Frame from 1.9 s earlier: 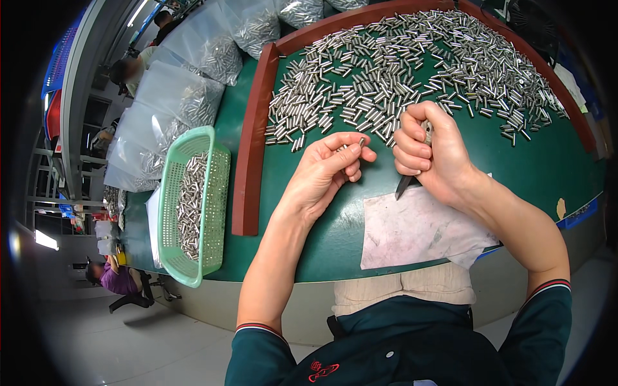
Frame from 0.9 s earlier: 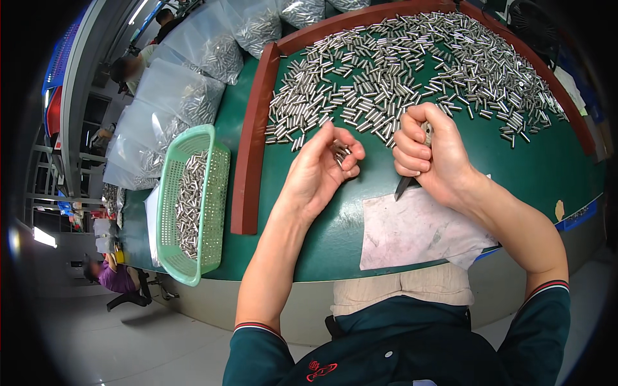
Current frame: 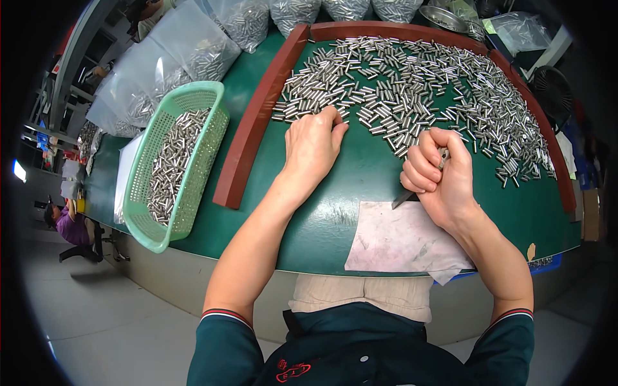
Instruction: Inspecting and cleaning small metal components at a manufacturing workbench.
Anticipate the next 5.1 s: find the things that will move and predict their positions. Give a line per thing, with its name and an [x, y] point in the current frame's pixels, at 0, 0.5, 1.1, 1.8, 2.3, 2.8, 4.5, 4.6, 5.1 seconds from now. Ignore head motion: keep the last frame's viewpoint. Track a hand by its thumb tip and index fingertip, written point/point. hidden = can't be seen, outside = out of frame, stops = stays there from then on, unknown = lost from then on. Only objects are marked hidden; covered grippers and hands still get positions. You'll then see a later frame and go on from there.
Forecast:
dark metal scraper blade: [403, 197] [407, 195] [406, 176] [417, 179] [412, 191] stops
stained pinkish-white cloth: [409, 237] [409, 237] [408, 218] stops
small steel pin: [348, 123] [369, 132] [373, 138] [385, 171] [391, 194] [392, 195] hidden hidden hidden
small steel pin: hidden hidden hidden [393, 163] [393, 163] [393, 163] [391, 166] [388, 164] [390, 191]
left hand: [340, 128]/[333, 122] [363, 131]/[364, 138] [369, 140]/[371, 137] [391, 193]/[386, 187] [383, 198]/[376, 195] [381, 199]/[376, 195] [379, 167]/[387, 160] [377, 166]/[378, 159] [376, 193]/[371, 192]
right hand: [431, 133]/[438, 162] [434, 139]/[439, 180] [425, 145]/[434, 181] [457, 133]/[454, 172] [442, 141]/[445, 177] [443, 143]/[445, 179] [436, 143]/[438, 176] [436, 143]/[438, 176] [445, 140]/[444, 179]

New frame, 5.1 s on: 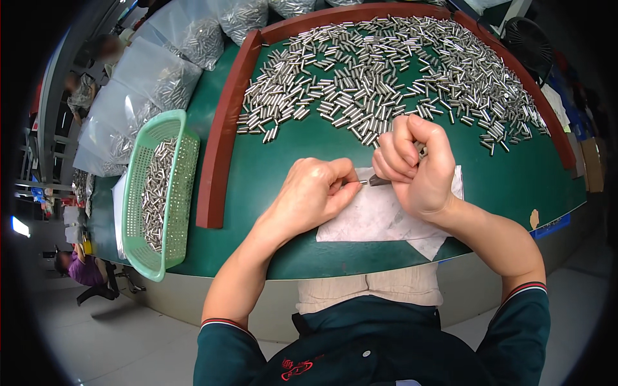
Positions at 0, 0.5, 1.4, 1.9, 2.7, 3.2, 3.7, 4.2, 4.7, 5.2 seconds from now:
left hand: [350, 187]/[344, 186] [351, 186]/[345, 185] [352, 187]/[347, 185] [353, 185]/[344, 187] [263, 109]/[275, 133] [266, 134]/[255, 141] [288, 137]/[276, 137] [356, 188]/[349, 186] stops

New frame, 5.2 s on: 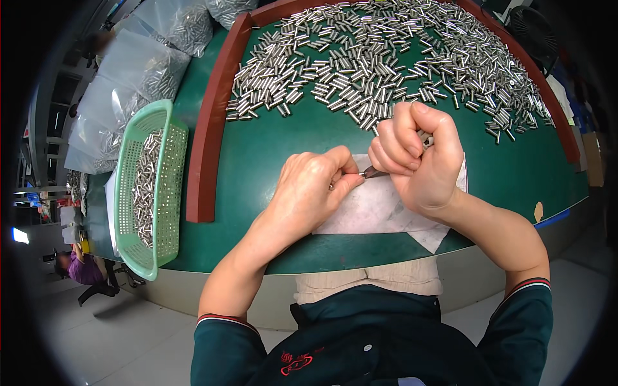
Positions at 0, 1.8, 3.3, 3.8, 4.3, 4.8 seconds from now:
handful of small steel pins: hidden [305, 152] hidden [325, 169] [331, 181] [330, 182]
small steel pin: [361, 174] [323, 129] hidden hidden hidden hidden
small steel pin: hidden hidden [302, 124] [352, 165] [360, 177] [360, 177]
left hand: [355, 179]/[343, 176] [315, 122]/[331, 120] [301, 126]/[293, 131] [348, 169]/[338, 165] [353, 184]/[341, 179] [354, 183]/[342, 180]

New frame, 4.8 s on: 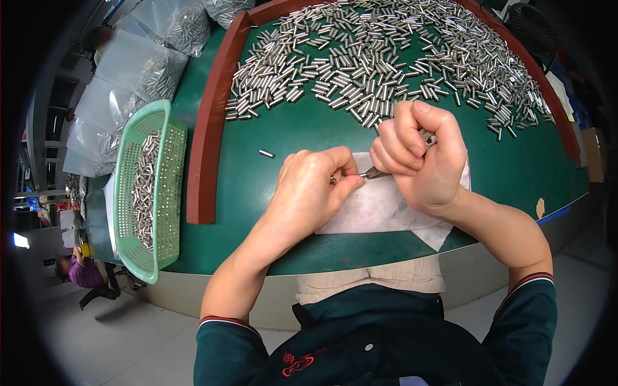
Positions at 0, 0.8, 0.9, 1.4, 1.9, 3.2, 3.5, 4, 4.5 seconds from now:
handful of small steel pins: [332, 180] [334, 176] [333, 174] [273, 129] hidden hidden hidden [332, 175] [303, 154]
small steel pin: [267, 153] [267, 153] [267, 153] [307, 139] [335, 130] hidden [359, 173] [362, 169] [328, 124]
left hand: [356, 181]/[344, 178] [354, 180]/[344, 176] [355, 180]/[344, 176] [265, 99]/[282, 105] [320, 136]/[333, 119] unknown

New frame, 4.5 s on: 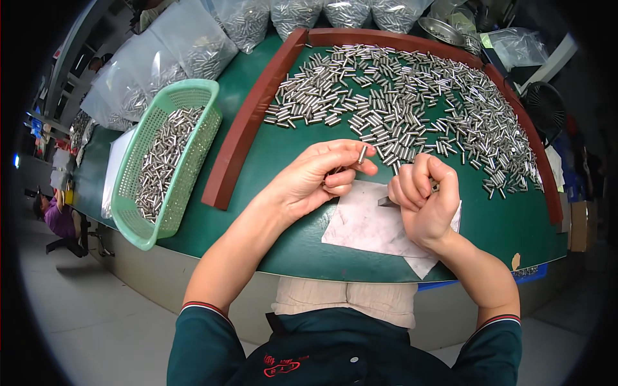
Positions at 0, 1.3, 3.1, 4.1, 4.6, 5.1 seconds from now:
small steel pin: hidden hidden [336, 122] [376, 200] stops
left hand: [354, 151]/[367, 153] [183, 140]/[188, 131] [332, 126]/[321, 123] [364, 203]/[360, 199] stops
right hand: [429, 158]/[426, 194] [432, 153]/[430, 187] [427, 151]/[427, 187] [443, 150]/[439, 188] [436, 153]/[432, 189] [428, 157]/[423, 196]

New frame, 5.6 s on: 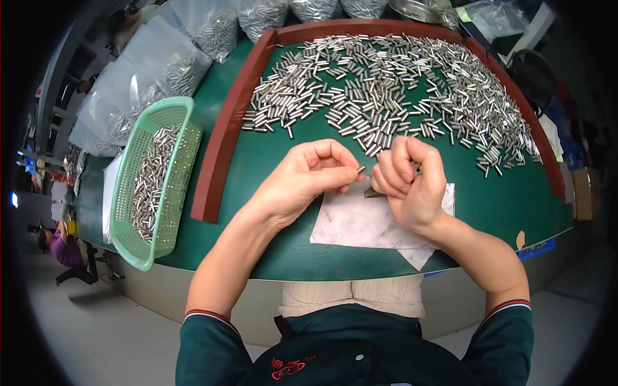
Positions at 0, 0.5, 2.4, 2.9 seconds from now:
left hand: [351, 173]/[352, 169] [278, 121]/[279, 117] [351, 195]/[344, 194] [351, 194]/[343, 192]

